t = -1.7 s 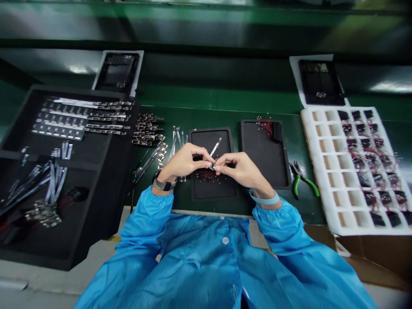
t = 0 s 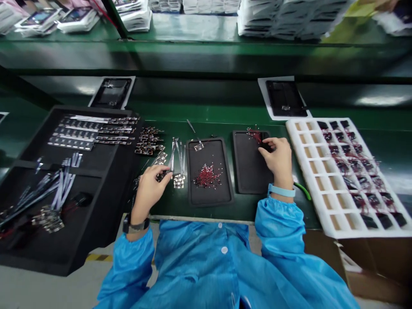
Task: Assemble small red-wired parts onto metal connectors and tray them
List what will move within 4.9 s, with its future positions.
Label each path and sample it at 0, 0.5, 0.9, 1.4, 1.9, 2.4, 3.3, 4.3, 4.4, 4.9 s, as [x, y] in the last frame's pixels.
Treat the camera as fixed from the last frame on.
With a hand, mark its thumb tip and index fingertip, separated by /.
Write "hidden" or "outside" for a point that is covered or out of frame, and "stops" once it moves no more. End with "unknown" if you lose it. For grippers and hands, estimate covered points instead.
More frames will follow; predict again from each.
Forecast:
small circuit board with ribbon cable: [178, 179] [178, 179] [179, 178] [200, 157] [218, 154] [219, 155] [218, 160] [217, 162] stops
tiny red-wired part: hidden [264, 139] [267, 142] [230, 155] [220, 157] [220, 158] hidden hidden hidden hidden
left hand: [170, 173]/[170, 170] [174, 185]/[175, 178] [177, 178]/[178, 178] [197, 158]/[193, 156] [216, 157]/[219, 158] [218, 158]/[219, 159] [218, 158]/[217, 155] [217, 159]/[216, 158] stops
right hand: [260, 148]/[263, 142] [266, 142]/[265, 140] [270, 137]/[266, 141] [233, 154]/[230, 154] [220, 158]/[220, 160] [221, 159]/[220, 161] [220, 161]/[220, 165] [218, 163]/[218, 165] [218, 164]/[218, 167] [217, 166]/[218, 168]

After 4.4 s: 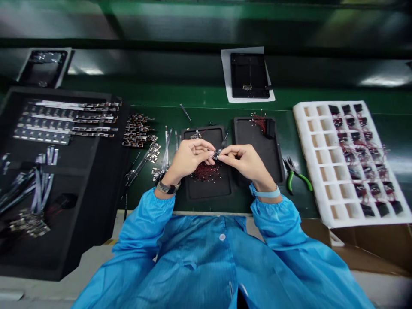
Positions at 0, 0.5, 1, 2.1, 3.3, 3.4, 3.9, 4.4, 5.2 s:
small circuit board with ribbon cable: [216, 155] [216, 157] [215, 157] [190, 134] [193, 137] [192, 135] [206, 160] [207, 162] [208, 163]
tiny red-wired part: hidden hidden hidden [201, 156] [208, 156] [207, 158] [207, 163] hidden hidden
left hand: [217, 153]/[215, 151] [217, 155]/[215, 153] [217, 155]/[214, 153] [187, 134]/[182, 127] [193, 141]/[194, 131] [192, 141]/[192, 131] [206, 159]/[208, 156] [206, 160]/[208, 158] [205, 164]/[204, 161]
right hand: [218, 157]/[218, 159] [217, 160]/[218, 162] [216, 160]/[217, 162] [207, 154]/[208, 154] [209, 158]/[210, 159] [209, 158]/[209, 160] [207, 165]/[209, 169] [207, 166]/[210, 169] [206, 173]/[209, 171]

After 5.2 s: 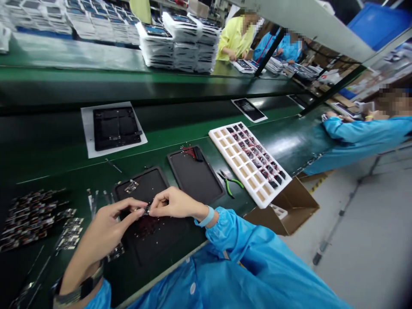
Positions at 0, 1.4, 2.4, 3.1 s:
small circuit board with ribbon cable: [147, 209] [144, 208] [130, 183] [134, 184]
left hand: [143, 211]/[144, 207] [141, 206]/[139, 205] [133, 172]/[126, 173] [105, 201]/[103, 198]
right hand: [144, 221]/[152, 215] [144, 213]/[145, 210] [162, 178]/[161, 181] [166, 180]/[163, 179]

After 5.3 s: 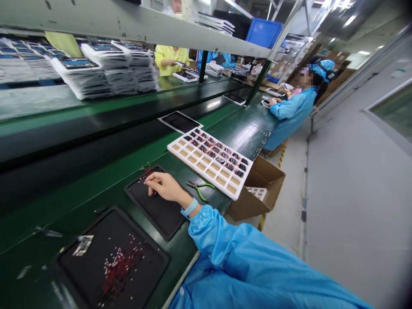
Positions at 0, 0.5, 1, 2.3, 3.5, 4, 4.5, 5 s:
small circuit board with ribbon cable: hidden hidden [42, 270] [110, 233] [108, 244] [109, 245] [108, 245] [33, 268]
right hand: [146, 184]/[146, 186] [139, 193]/[139, 193] [127, 205]/[133, 205] [115, 231]/[116, 236] [108, 246]/[119, 243] [110, 249]/[120, 245] [108, 250]/[120, 245] [126, 280]/[122, 286]

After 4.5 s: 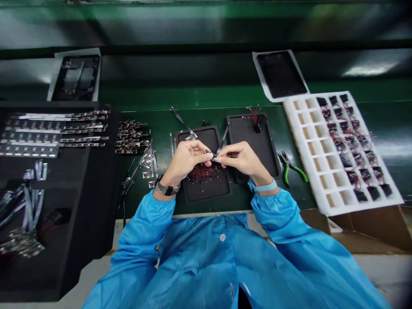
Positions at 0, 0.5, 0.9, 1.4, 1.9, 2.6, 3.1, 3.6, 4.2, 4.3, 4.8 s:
small circuit board with ribbon cable: [214, 157] [188, 136] [190, 137] [181, 139] [180, 138] [191, 136] [193, 139] [208, 161] stops
tiny red-wired part: hidden hidden hidden [203, 154] [206, 154] [215, 147] [214, 150] [210, 162] hidden hidden hidden
left hand: [219, 155]/[210, 154] [178, 134]/[172, 134] [184, 138]/[178, 136] [179, 139]/[177, 137] [181, 140]/[178, 134] [181, 135]/[177, 131] [197, 144]/[194, 135] [208, 162]/[209, 161] stops
right hand: [215, 161]/[217, 163] [206, 185]/[202, 185] [200, 191]/[203, 192] [203, 158]/[203, 157] [212, 155]/[206, 156] [218, 149]/[216, 147] [216, 152]/[214, 151] [210, 164]/[211, 165] stops

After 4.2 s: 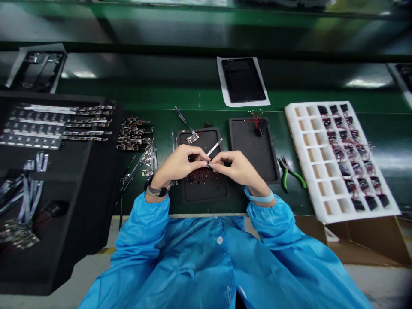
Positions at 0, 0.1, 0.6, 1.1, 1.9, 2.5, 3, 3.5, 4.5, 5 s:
small circuit board with ribbon cable: [209, 163] [209, 163] [210, 161] [209, 160] [209, 165] [210, 167] [222, 120] [211, 108] [194, 90] [194, 90]
left hand: [208, 163]/[209, 163] [208, 163]/[209, 162] [208, 161]/[210, 160] [209, 162]/[210, 159] [207, 165]/[209, 165] [209, 167]/[210, 167] [224, 125]/[232, 115] unknown
right hand: [210, 165]/[211, 169] [210, 165]/[211, 168] [210, 163]/[212, 168] [211, 163]/[212, 166] [210, 169]/[211, 171] [210, 170]/[211, 172] [259, 129]/[253, 131] [263, 130]/[256, 131] [257, 131]/[259, 129] [268, 126]/[262, 131]

